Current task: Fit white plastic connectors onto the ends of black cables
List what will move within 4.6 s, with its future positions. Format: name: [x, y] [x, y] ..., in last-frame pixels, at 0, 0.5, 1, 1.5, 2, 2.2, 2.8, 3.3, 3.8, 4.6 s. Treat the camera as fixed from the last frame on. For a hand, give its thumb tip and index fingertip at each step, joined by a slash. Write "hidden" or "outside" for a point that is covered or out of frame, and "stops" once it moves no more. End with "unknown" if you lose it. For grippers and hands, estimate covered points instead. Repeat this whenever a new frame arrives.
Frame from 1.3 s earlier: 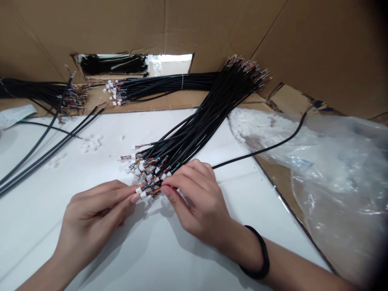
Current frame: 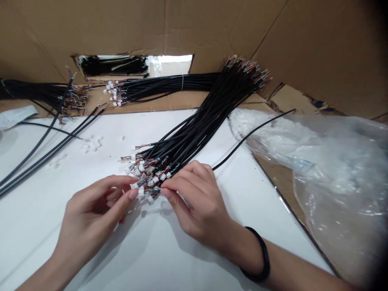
black cable: [27, 157] [27, 157] [27, 157] [27, 157] [27, 157] [27, 157] [27, 157] [27, 157] [27, 157] outside
white plastic connector: [135, 187] [135, 187] [136, 187] [137, 188] [137, 188] [137, 189] [137, 189] [137, 200] hidden hidden
left hand: [136, 193]/[135, 182] [138, 193]/[136, 190] [138, 190]/[137, 188] [137, 190]/[138, 187] [137, 191]/[138, 188] [138, 191]/[138, 188] [139, 193]/[137, 199] [140, 203]/[130, 213] [147, 236]/[147, 233] [18, 157]/[27, 145]
right hand: [165, 189]/[166, 191] [166, 188]/[165, 191] [164, 188]/[164, 191] [166, 187]/[166, 192] [165, 186]/[167, 193] [166, 186]/[166, 193] [164, 190]/[165, 195] [174, 191]/[164, 187] [224, 140]/[184, 117] [188, 127]/[170, 113]

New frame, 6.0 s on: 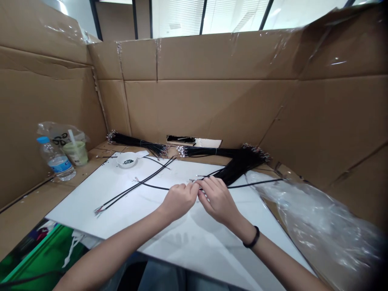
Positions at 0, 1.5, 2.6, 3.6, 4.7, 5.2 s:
black cable: [206, 189] [232, 210] [228, 206] [232, 209] [231, 211] [233, 215]
left hand: [192, 190]/[193, 189] [172, 187]/[168, 182] [184, 192]/[180, 190] [187, 198]/[187, 206] stops
right hand: [198, 189]/[196, 187] [189, 218]/[196, 220] [188, 202]/[184, 203] [193, 200]/[191, 207] [193, 203]/[191, 205] [194, 206]/[190, 205]

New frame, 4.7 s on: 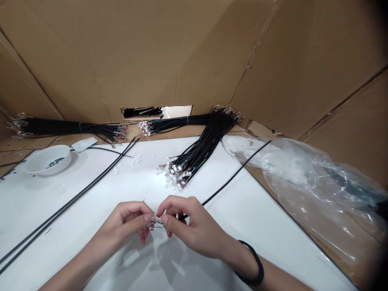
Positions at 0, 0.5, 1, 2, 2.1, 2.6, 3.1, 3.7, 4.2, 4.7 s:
left hand: [155, 214]/[153, 229] [154, 212]/[152, 226] [156, 212]/[154, 224] [147, 212]/[151, 211] [147, 211]/[150, 212] [151, 211]/[147, 216] [155, 209]/[151, 211] [151, 208]/[152, 210] [151, 209]/[152, 214] [152, 213]/[153, 219]
right hand: [162, 218]/[159, 221] [165, 222]/[159, 222] [167, 216]/[159, 218] [165, 212]/[157, 207] [165, 212]/[156, 207] [168, 212]/[159, 211] [169, 214]/[156, 211] [170, 214]/[155, 213] [163, 217]/[156, 212] [163, 215]/[159, 217]

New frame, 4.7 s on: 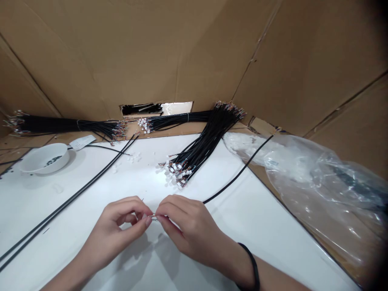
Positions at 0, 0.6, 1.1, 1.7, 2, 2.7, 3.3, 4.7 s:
black cable: [219, 192] [221, 192] [221, 194] [220, 198] [218, 198] [218, 198] [219, 200] [221, 198]
white plastic connector: hidden [144, 214] [146, 213] [149, 214] [150, 213] [150, 215] [152, 216] [156, 216]
left hand: [150, 214]/[151, 220] [146, 218]/[146, 215] [150, 218]/[150, 210] [147, 217]/[151, 213] [147, 217]/[154, 211] [148, 218]/[154, 213] [148, 219]/[156, 214] [150, 220]/[160, 210]
right hand: [161, 217]/[158, 218] [163, 213]/[160, 216] [164, 213]/[162, 216] [165, 216]/[162, 214] [166, 218]/[162, 215] [167, 218]/[162, 218] [167, 220]/[162, 218] [167, 219]/[165, 221]

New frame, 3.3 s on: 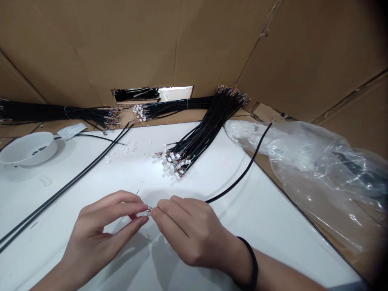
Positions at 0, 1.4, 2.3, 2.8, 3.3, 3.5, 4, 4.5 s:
black cable: [222, 193] [225, 191] [224, 185] [224, 188] stops
white plastic connector: [143, 213] [148, 213] [145, 206] [146, 204] [145, 206] [145, 208] stops
left hand: [140, 216]/[148, 211] [141, 217]/[152, 206] [140, 211]/[147, 208] [143, 210]/[146, 208] [147, 204]/[145, 209] [147, 201]/[144, 209] [147, 204]/[147, 210] [147, 200]/[147, 210]
right hand: [161, 218]/[155, 214] [161, 215]/[159, 217] [162, 213]/[155, 209] [161, 210]/[158, 211] [160, 210]/[158, 211] [161, 209]/[159, 213] [159, 213]/[156, 213] [160, 213]/[157, 216]

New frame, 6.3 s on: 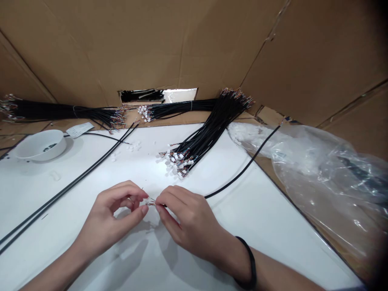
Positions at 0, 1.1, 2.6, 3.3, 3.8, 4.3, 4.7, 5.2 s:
black cable: [223, 188] [222, 186] [225, 189] [224, 186] [219, 182] [216, 181] [217, 184] [217, 187]
white plastic connector: [145, 202] [147, 207] [150, 205] [148, 208] [149, 209] [149, 208] [149, 207] [151, 206]
left hand: [146, 202]/[147, 201] [147, 203]/[146, 214] [150, 204]/[145, 215] [148, 204]/[146, 211] [148, 206]/[147, 213] [147, 204]/[145, 215] [149, 201]/[139, 217] [153, 204]/[145, 218]
right hand: [161, 207]/[158, 208] [161, 208]/[159, 210] [167, 207]/[162, 212] [169, 214]/[162, 219] [169, 212]/[163, 212] [173, 220]/[161, 214] [172, 221]/[159, 212] [169, 218]/[157, 212]

